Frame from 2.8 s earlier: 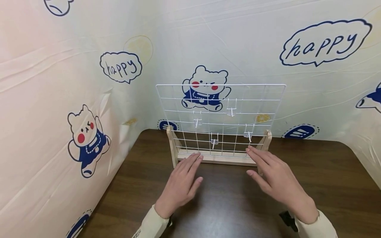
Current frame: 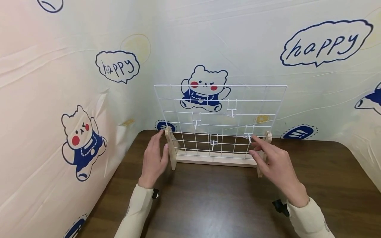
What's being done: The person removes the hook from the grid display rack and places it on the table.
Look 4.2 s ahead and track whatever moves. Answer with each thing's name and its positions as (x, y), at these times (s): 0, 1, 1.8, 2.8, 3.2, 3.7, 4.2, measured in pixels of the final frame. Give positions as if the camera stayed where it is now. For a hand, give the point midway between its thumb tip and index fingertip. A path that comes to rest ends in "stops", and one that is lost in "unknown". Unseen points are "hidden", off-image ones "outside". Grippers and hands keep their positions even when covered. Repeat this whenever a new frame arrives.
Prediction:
left hand: (159, 137) (157, 129) (160, 127) (161, 130) stops

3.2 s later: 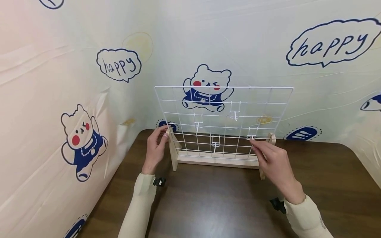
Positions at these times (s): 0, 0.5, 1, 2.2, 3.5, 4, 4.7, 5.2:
white metal hook: (252, 136) (252, 136) (253, 136) (255, 136) (254, 151) (254, 156) (253, 165) (253, 170)
right hand: (246, 146) (248, 146) (249, 145) (252, 145) (253, 160) (255, 164) (253, 171) (252, 176)

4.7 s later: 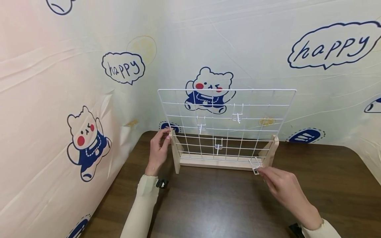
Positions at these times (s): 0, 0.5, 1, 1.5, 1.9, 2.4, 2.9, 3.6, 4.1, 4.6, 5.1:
white metal hook: (255, 167) (255, 172) (255, 177) (255, 180) (256, 181) (256, 184) (256, 186) (253, 182) stops
right hand: (255, 173) (254, 177) (253, 181) (252, 183) (252, 185) (252, 187) (253, 188) (246, 191) (245, 198) stops

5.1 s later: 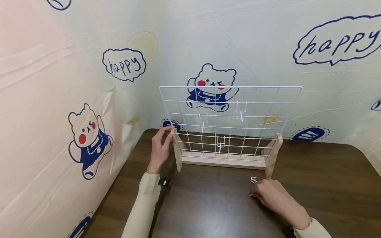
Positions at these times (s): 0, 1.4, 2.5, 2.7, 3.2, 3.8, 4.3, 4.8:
right hand: (249, 197) (250, 193) (240, 168) (241, 163) (240, 158) (240, 152) (239, 147) (239, 144)

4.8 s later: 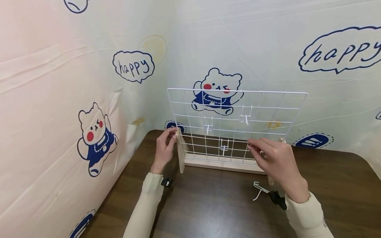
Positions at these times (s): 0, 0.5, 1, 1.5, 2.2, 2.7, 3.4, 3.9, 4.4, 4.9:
right hand: (243, 147) (244, 144) (244, 140) (246, 134) (245, 128) (242, 126) (240, 125) (241, 124) (243, 120) (242, 123)

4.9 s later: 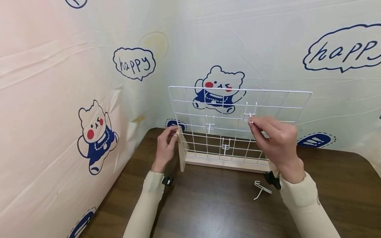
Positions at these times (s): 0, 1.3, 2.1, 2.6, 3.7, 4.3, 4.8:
white metal hook: (250, 113) (250, 128) (248, 134) (248, 138) (247, 144) (246, 147) (246, 150)
right hand: (244, 123) (245, 136) (244, 144) (243, 148) (242, 153) (241, 156) (241, 159)

